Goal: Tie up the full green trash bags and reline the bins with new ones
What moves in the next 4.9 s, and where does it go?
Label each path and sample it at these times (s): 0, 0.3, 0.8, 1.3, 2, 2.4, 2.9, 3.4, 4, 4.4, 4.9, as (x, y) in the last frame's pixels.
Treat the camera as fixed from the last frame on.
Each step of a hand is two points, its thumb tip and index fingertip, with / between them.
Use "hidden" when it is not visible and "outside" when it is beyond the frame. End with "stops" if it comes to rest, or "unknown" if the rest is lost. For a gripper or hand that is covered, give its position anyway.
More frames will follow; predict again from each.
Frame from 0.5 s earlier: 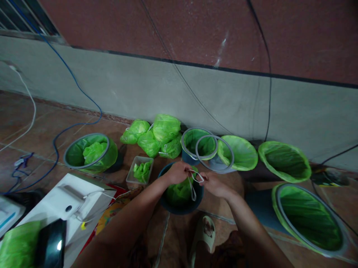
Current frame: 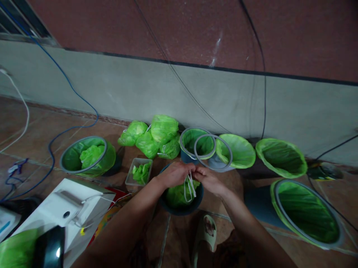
left hand: (190, 173)/(194, 175) (193, 170)/(198, 169) (183, 170)/(182, 172) (188, 165)/(189, 170) (196, 171)/(194, 174) (192, 170)/(193, 173) (188, 166)/(187, 167) (187, 169)/(188, 173) (186, 173)/(186, 176) (184, 174)/(186, 173) (188, 175)/(187, 178)
right hand: (192, 175)/(189, 176) (192, 174)/(188, 173) (202, 172)/(200, 176) (199, 168)/(201, 175) (197, 165)/(190, 165) (192, 176)/(189, 171) (190, 174)/(187, 172) (192, 171)/(190, 173) (190, 174)/(187, 177) stops

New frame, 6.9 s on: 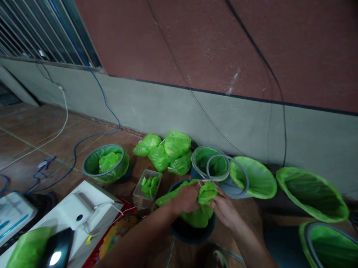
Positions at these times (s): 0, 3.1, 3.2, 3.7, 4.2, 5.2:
full green trash bag with white drawstring: (196, 208) (155, 137) stops
empty green bin liner: (149, 186) (149, 186) (149, 186) (148, 186) (187, 161) (199, 201)

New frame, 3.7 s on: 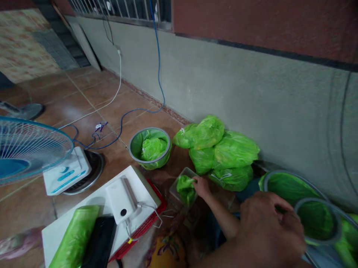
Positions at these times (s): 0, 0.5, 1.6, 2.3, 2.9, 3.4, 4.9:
empty green bin liner: (186, 188) (251, 181) (254, 242) (291, 252) outside outside (228, 216)
left hand: (295, 215)/(298, 213) (273, 210)/(280, 183) outside outside/(326, 249) outside outside unknown

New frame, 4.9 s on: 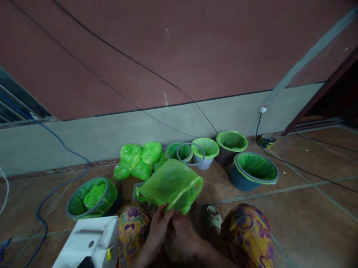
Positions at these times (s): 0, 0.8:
left hand: (172, 211)/(171, 206) (159, 203)/(158, 194)
right hand: (171, 231)/(163, 219) (197, 187)/(194, 185)

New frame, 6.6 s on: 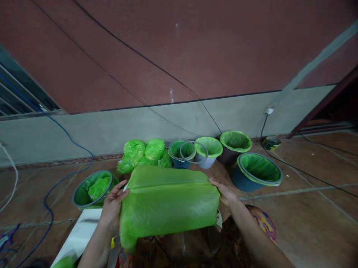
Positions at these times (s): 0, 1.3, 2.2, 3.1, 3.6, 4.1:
empty green bin liner: (169, 202) (182, 175) (191, 197) (181, 190) (166, 184) (174, 184)
left hand: (132, 190)/(127, 181) (153, 191)/(148, 167) (146, 178)/(151, 177) (149, 183)/(149, 182) (144, 179)/(145, 176) (170, 176)/(172, 175)
right hand: (209, 180)/(208, 179) (223, 174)/(222, 172) (235, 163)/(232, 163) (217, 191)/(220, 192) unknown

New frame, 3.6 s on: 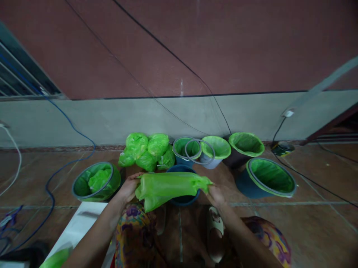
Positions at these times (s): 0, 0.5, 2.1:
empty green bin liner: (171, 187) (177, 185) (181, 183)
left hand: (146, 180)/(147, 176) (174, 176)/(176, 175) (157, 182)/(157, 182)

